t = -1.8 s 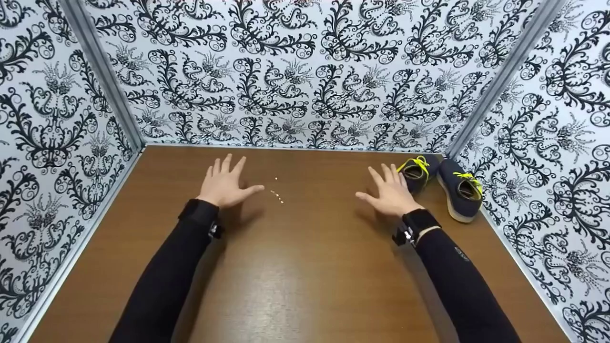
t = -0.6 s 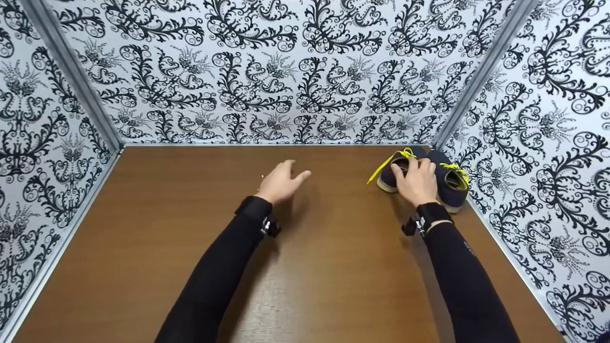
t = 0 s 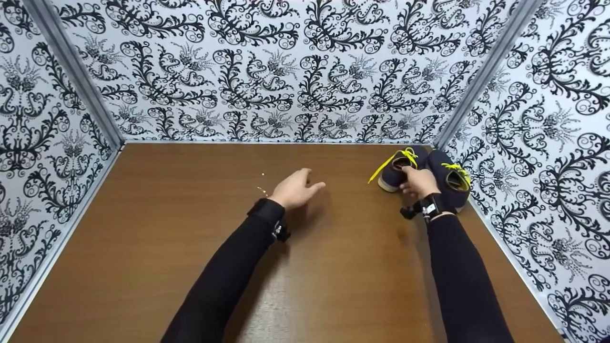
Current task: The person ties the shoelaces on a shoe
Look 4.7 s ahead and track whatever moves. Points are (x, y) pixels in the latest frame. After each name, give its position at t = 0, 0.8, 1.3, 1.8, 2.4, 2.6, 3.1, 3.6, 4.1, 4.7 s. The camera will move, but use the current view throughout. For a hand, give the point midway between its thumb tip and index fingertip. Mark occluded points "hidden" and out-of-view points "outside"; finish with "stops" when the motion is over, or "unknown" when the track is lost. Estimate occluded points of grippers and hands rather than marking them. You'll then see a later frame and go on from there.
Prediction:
navy blue shoe: (401, 169) (396, 169) (353, 172) (311, 186) (292, 202) (290, 205) (286, 217) (286, 225) (284, 232) (284, 236)
yellow shoelace: (405, 154) (401, 155) (357, 157) (314, 172) (294, 187) (291, 190) (288, 203) (287, 211) (285, 219) (285, 223)
left hand: (319, 179) (321, 184) (314, 184) (305, 190) (288, 205) (285, 212) (281, 225) (280, 234) (279, 244) (278, 249)
right hand: (406, 176) (404, 176) (365, 177) (326, 196) (312, 213) (310, 217) (306, 231) (305, 240) (303, 251) (303, 257)

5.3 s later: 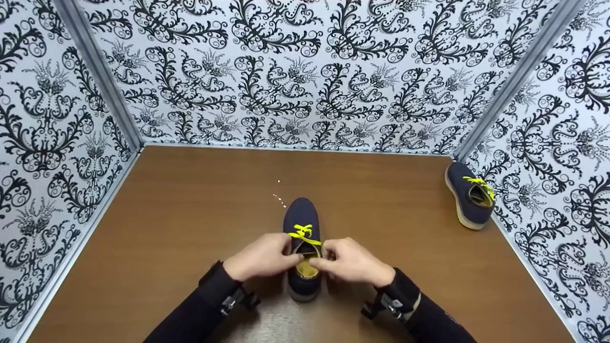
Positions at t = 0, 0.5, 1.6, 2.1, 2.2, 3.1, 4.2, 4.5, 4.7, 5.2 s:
left hand: (296, 259) (295, 243) (290, 242) (290, 237) (289, 237) (264, 207) (286, 251) (293, 239) (299, 236) (297, 227)
right hand: (320, 266) (317, 247) (343, 228) (347, 225) (347, 225) (352, 212) (319, 245) (317, 239) (312, 234) (312, 231)

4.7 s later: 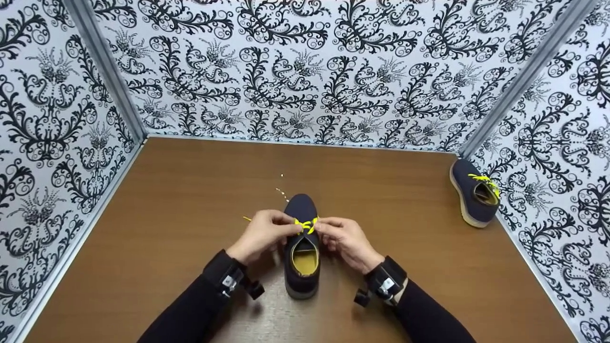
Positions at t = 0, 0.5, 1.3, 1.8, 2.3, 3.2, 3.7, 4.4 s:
left hand: (302, 231) (301, 222) (297, 192) (292, 183) (301, 190) (319, 208) stops
right hand: (315, 229) (316, 226) (325, 195) (329, 189) (329, 187) stops

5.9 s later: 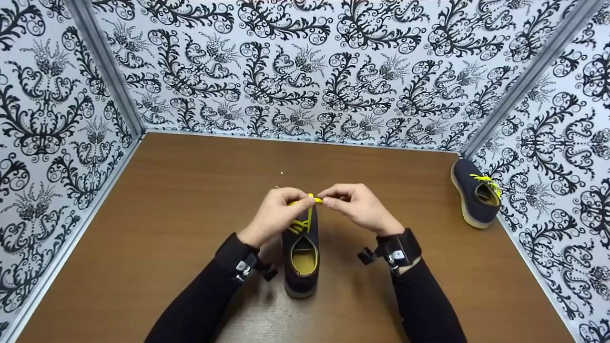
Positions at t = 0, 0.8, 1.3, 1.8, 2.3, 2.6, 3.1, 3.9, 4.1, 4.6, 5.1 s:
right hand: (321, 202) (336, 196) (327, 210) (326, 211) (322, 211) (318, 208) (315, 208) (314, 220) (317, 213) (319, 200) (315, 204)

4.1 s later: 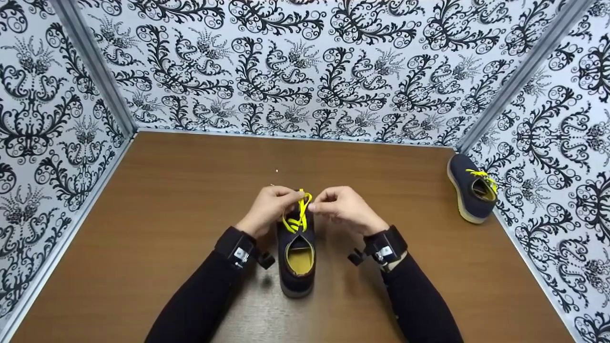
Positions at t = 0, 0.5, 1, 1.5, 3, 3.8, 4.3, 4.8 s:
right hand: (312, 211) (315, 198) (311, 202) (310, 204) (306, 215) (308, 221) (311, 206) (320, 197)

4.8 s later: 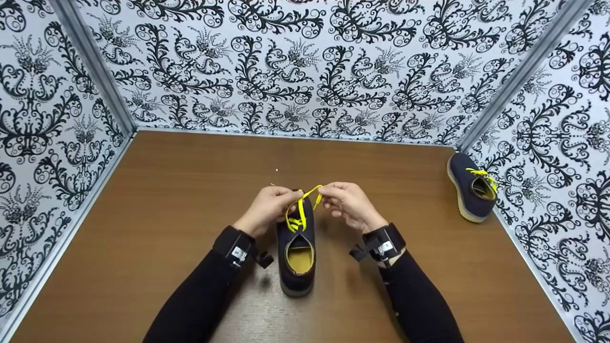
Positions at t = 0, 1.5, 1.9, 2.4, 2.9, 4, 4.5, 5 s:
right hand: (320, 196) (304, 206) (304, 210) (309, 208) (305, 218) (300, 217) (317, 215) (333, 214)

